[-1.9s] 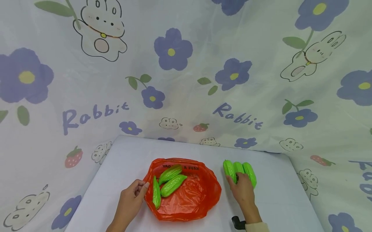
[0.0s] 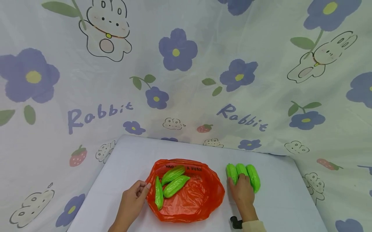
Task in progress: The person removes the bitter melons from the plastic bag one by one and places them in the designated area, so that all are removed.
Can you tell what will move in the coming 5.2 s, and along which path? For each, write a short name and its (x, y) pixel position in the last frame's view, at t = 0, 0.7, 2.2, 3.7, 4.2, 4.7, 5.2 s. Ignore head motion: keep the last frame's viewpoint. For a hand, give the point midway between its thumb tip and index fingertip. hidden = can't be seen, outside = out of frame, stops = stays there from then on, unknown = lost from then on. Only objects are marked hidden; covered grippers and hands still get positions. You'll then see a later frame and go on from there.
right hand: (230, 180) (231, 179) (197, 177) (168, 189) (168, 189) (168, 191) (169, 195)

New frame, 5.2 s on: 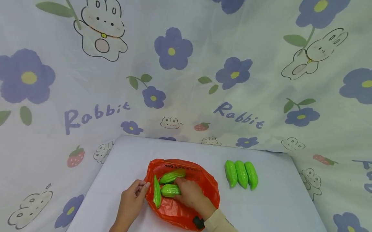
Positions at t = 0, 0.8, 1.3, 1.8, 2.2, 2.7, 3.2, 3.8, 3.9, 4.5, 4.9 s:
green bitter melon: (173, 191) (175, 194) (181, 191) (190, 188) (201, 187) (218, 185) (236, 188) (254, 198) (256, 200) (261, 204) (261, 204)
right hand: (167, 194) (170, 198) (175, 194) (185, 191) (195, 190) (211, 188) (231, 189) (250, 200) (252, 202) (257, 208) (258, 208)

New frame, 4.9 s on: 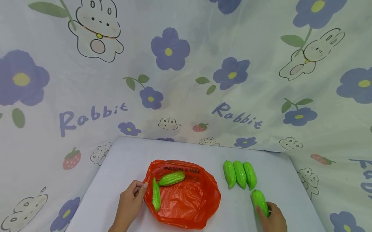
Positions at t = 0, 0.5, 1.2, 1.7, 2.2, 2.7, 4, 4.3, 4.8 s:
right hand: (257, 208) (257, 206) (257, 205) (257, 205) (258, 205) (258, 204) (204, 177) (177, 184) (163, 191)

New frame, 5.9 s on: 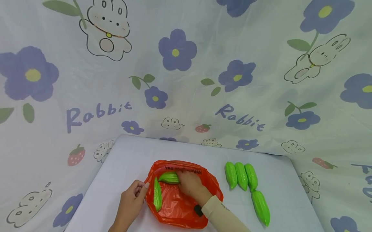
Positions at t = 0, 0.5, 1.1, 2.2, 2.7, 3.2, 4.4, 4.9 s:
green bitter melon: (171, 178) (172, 176) (174, 179) (177, 181) (184, 180) (205, 183) (249, 203) (249, 205)
right hand: (170, 178) (171, 179) (171, 183) (175, 188) (181, 186) (200, 190) (245, 211) unknown

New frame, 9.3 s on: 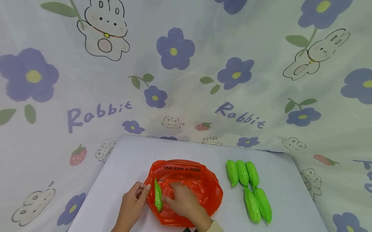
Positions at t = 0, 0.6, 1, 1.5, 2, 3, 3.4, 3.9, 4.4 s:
green bitter melon: (158, 195) (158, 194) (158, 194) (157, 195) (161, 197) (167, 195) (174, 194) (186, 193) (218, 193)
right hand: (158, 194) (152, 203) (151, 204) (152, 205) (154, 204) (162, 201) (167, 201) (181, 199) (214, 197)

